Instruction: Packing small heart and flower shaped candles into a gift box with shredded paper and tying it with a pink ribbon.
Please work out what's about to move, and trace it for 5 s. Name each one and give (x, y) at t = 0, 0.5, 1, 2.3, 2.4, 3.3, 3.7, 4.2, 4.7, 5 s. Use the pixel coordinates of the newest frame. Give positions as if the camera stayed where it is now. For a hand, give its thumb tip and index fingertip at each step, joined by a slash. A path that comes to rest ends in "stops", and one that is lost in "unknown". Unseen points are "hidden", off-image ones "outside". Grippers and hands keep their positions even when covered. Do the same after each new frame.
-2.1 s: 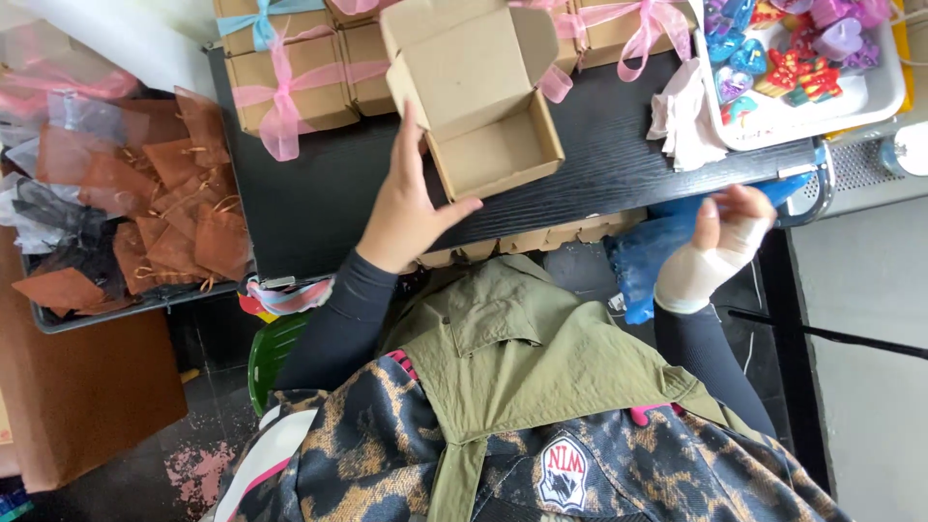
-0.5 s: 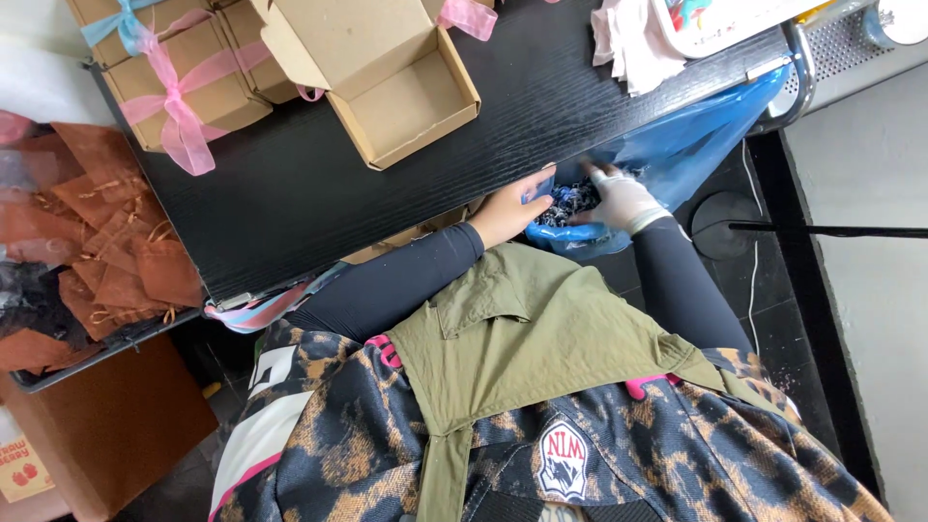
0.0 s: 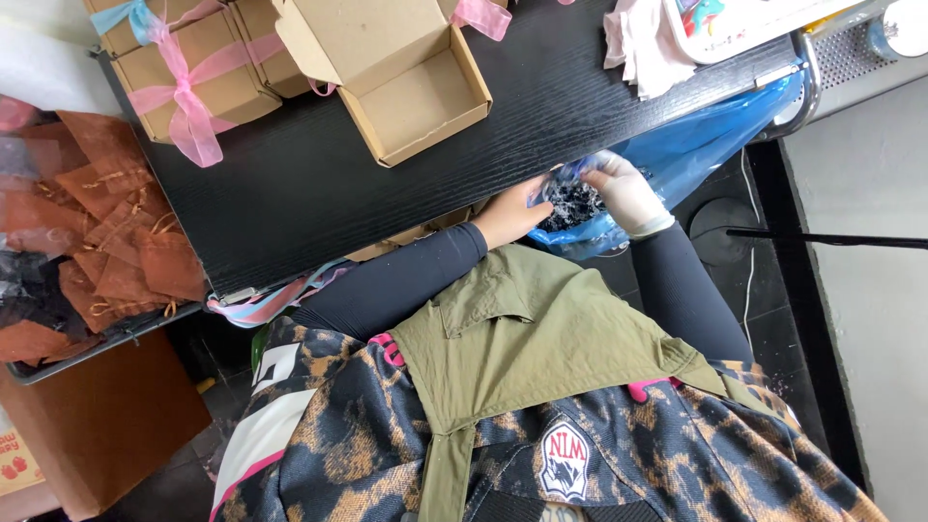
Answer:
clump of black, white and blue shredded paper: hidden hidden (569, 181) (555, 193) (572, 185) (694, 166) (588, 195) (608, 190) (605, 218) (691, 196)
left hand: (554, 204)/(565, 173) (552, 213)/(562, 171) (552, 207)/(554, 158) (549, 215)/(540, 205) (552, 211)/(542, 194) (552, 213)/(528, 215) (569, 220)/(575, 194) (571, 226)/(560, 220) (566, 217)/(556, 210) (558, 215)/(553, 205)
right hand: (579, 178)/(570, 171) (552, 221)/(566, 201) (563, 205)/(572, 181) (555, 205)/(555, 195) (567, 194)/(564, 188) (739, 154)/(720, 143) (632, 169)/(614, 171) (592, 220)/(591, 198) (644, 159)/(625, 169) (827, 149)/(733, 192)

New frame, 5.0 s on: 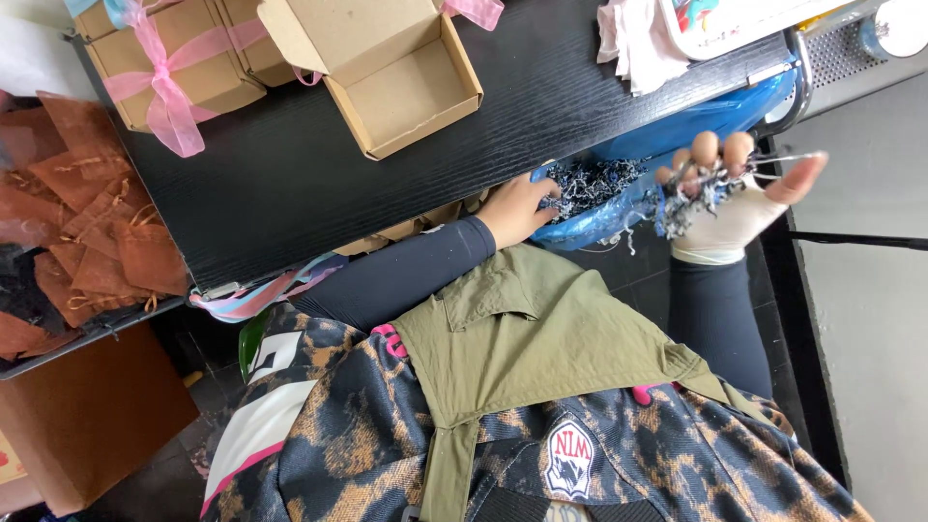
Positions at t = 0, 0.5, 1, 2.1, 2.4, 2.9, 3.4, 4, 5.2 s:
open cardboard gift box: (384, 64) (384, 64) (384, 64) (384, 64) (394, 61) (417, 131) (436, 109) (425, 112) (435, 103)
clump of black, white and blue shredded paper: (693, 194) (608, 228) (475, 208) (384, 103) (402, 97) (419, 173) (423, 151) (420, 149) (438, 147)
blue plastic bag: (645, 162) (695, 151) (578, 201) stops
left hand: (557, 213)/(553, 202) (578, 218)/(590, 205) (456, 114)/(531, 99) (386, 86)/(386, 58) (413, 128)/(391, 121) (403, 209)/(395, 207) (448, 233)/(408, 200) (441, 210)/(405, 191) (452, 211)/(426, 160)
right hand: (829, 150)/(736, 191) (652, 164)/(639, 165) (472, 237)/(464, 163) (471, 158)/(475, 112) (464, 172)/(456, 127) (480, 214)/(469, 184) (462, 225)/(467, 175) (448, 228)/(441, 178) (470, 203)/(465, 152)

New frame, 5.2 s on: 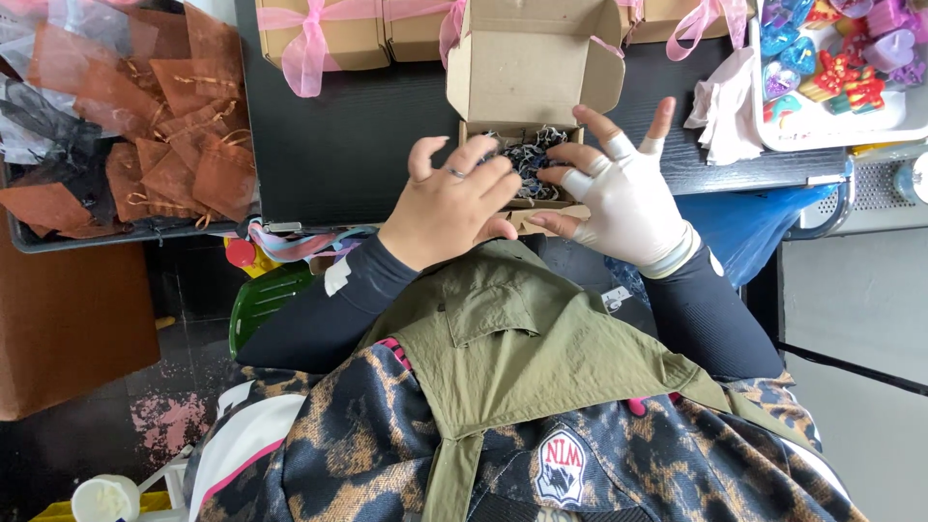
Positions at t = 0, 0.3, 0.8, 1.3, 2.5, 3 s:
left hand: (523, 225)/(508, 173) (523, 227)/(496, 182) (509, 218)/(490, 177) (500, 206)/(486, 182) (506, 221)/(492, 164) (508, 226)/(498, 170)
right hand: (536, 222)/(544, 174) (526, 232)/(536, 191) (537, 210)/(551, 177) (685, 141)/(696, 117) (821, 83)/(841, 61) (773, 101)/(816, 84)

